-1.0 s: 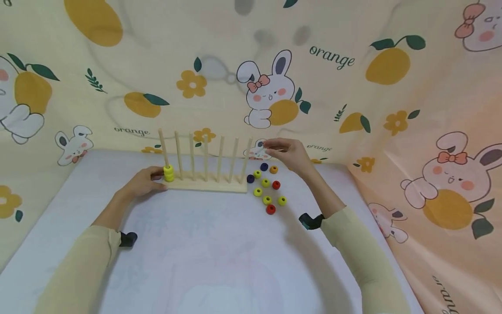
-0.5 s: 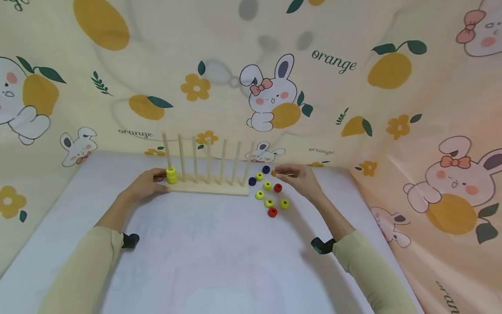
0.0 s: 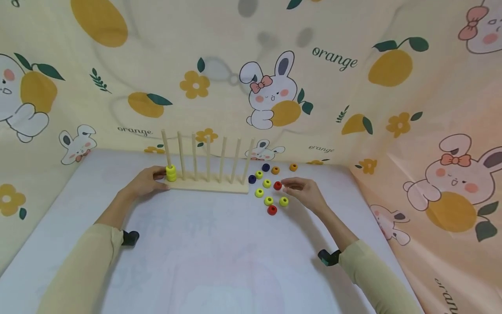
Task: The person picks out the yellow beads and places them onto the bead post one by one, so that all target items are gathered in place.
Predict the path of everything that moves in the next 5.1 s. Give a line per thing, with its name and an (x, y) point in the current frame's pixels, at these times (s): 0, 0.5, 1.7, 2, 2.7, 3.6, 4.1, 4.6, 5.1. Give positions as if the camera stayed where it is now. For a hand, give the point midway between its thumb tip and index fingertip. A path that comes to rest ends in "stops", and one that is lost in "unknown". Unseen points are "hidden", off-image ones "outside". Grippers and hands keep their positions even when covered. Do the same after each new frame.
yellow bead: (284, 201) (284, 201) (286, 187) (287, 178) (280, 159) (266, 140) (252, 132) (233, 127) (212, 122)
right hand: (287, 186) (289, 197) (290, 187) (291, 179) (285, 160) (271, 141) (257, 133) (237, 127) (216, 122)

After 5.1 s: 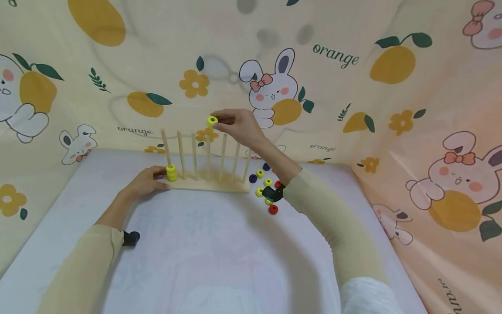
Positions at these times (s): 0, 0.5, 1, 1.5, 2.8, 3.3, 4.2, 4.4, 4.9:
yellow bead: (212, 121) (192, 122) (175, 119) (160, 124) (170, 165) stops
right hand: (216, 122) (197, 121) (181, 120) (167, 124) (182, 122) (206, 120) (251, 130) (256, 134) (266, 149)

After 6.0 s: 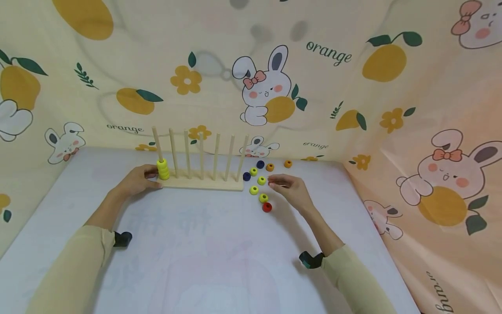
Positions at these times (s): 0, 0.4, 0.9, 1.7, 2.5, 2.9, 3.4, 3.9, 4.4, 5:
yellow bead: (263, 198) (263, 198) (262, 199) (259, 198) (266, 182) (262, 167) (256, 154) (248, 140) (228, 128) (202, 119)
right hand: (274, 182) (273, 191) (267, 198) (265, 197) (269, 181) (266, 166) (260, 155) (251, 140) (231, 128) (206, 120)

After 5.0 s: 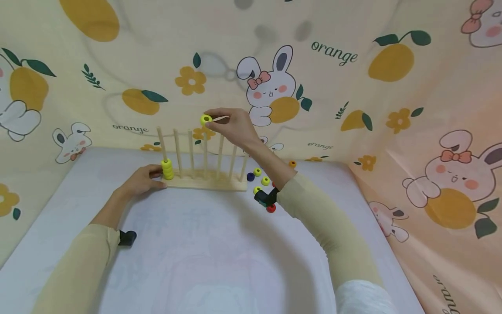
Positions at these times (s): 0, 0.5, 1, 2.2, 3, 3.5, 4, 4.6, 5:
yellow bead: (206, 120) (184, 117) (174, 119) (157, 125) (166, 159) stops
right hand: (210, 120) (190, 118) (179, 118) (162, 124) (179, 122) (201, 121) (224, 123) (245, 128) (257, 137)

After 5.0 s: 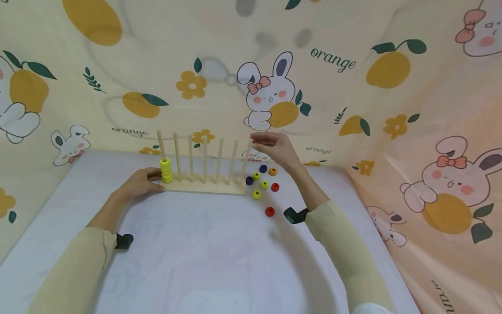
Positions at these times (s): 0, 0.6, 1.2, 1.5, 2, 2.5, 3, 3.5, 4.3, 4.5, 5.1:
yellow bead: (264, 185) (264, 185) (264, 185) (264, 185) (264, 184) (264, 183) (266, 181) (267, 172) (269, 158) (267, 153) (258, 137)
right hand: (256, 141) (268, 162) (273, 172) (274, 177) (270, 182) (268, 183) (270, 179) (272, 173) (273, 158) (272, 153) (263, 138)

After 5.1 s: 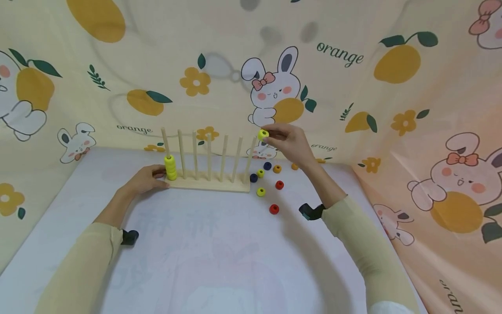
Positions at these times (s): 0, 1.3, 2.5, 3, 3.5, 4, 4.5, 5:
yellow bead: (263, 134) (214, 125) (172, 120) (164, 122) (161, 124) (169, 155) stops
right hand: (268, 135) (219, 125) (177, 121) (169, 123) (167, 125) (172, 122) (185, 121) (209, 127)

